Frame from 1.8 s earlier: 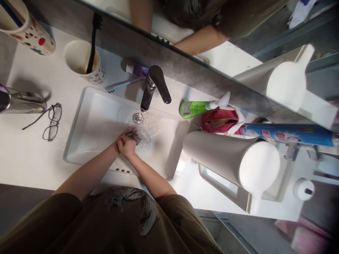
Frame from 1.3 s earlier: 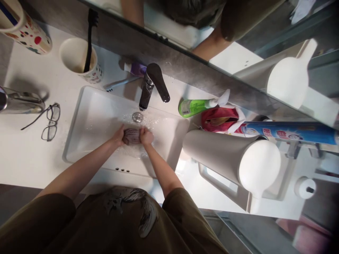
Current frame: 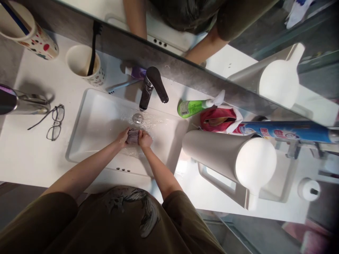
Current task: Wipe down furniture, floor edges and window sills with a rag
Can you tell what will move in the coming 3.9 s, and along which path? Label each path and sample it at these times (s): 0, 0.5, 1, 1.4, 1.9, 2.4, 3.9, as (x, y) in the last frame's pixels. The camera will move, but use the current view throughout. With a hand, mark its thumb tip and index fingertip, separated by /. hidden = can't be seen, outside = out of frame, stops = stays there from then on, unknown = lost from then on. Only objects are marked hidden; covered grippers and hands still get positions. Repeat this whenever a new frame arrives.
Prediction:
pink waffle-weave rag: (133, 137) (134, 133) (134, 133) (131, 130) (129, 132) (132, 138) (135, 135)
left hand: (129, 126)/(130, 130) (124, 129)/(125, 129) (117, 124)/(115, 125) (128, 134)/(131, 127) (129, 129)/(133, 126) (129, 129)/(131, 129) (129, 130)/(128, 129)
right hand: (140, 131)/(139, 134) (149, 135)/(146, 134) (158, 133)/(154, 132) (136, 131)/(138, 124) unknown

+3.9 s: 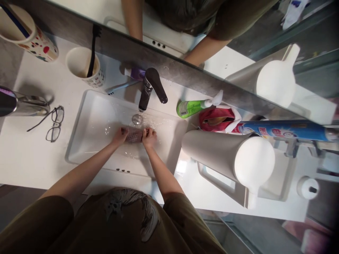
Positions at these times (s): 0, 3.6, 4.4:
pink waffle-weave rag: (134, 135) (129, 141) (128, 132)
left hand: (128, 131)/(127, 129) (131, 129)/(133, 132) (110, 125)/(109, 124)
right hand: (143, 131)/(146, 130) (131, 135)/(130, 138) (149, 130)/(145, 131)

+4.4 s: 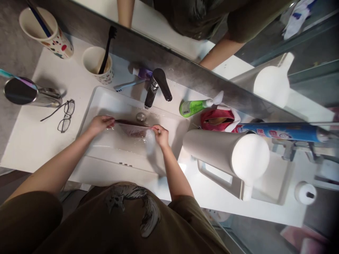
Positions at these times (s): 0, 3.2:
pink waffle-weave rag: (132, 129) (132, 139)
right hand: (152, 128)/(148, 129) (137, 134)/(137, 136)

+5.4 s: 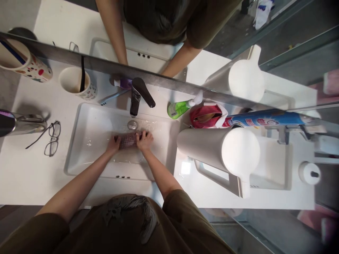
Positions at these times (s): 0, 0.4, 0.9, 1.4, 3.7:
pink waffle-weave rag: (128, 140) (129, 136) (124, 141) (125, 146) (124, 148)
right hand: (134, 135)/(139, 133) (134, 137)/(136, 131) (112, 147)/(115, 147) (129, 137)/(131, 139) (128, 156)/(126, 149)

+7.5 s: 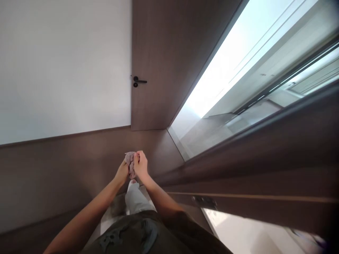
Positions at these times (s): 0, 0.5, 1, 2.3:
pink waffle-weave rag: (131, 163) (157, 106) (202, 106) (202, 74)
right hand: (137, 154)/(135, 156) (163, 101)/(162, 107) (214, 103)/(209, 108) (208, 75)/(206, 76)

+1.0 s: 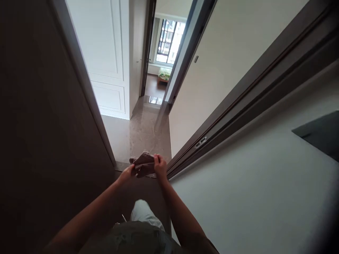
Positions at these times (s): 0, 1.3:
pink waffle-weave rag: (144, 164) (91, 91)
left hand: (140, 163)/(142, 165) (87, 91)/(84, 92)
right hand: (156, 155)/(155, 161) (98, 88)/(97, 89)

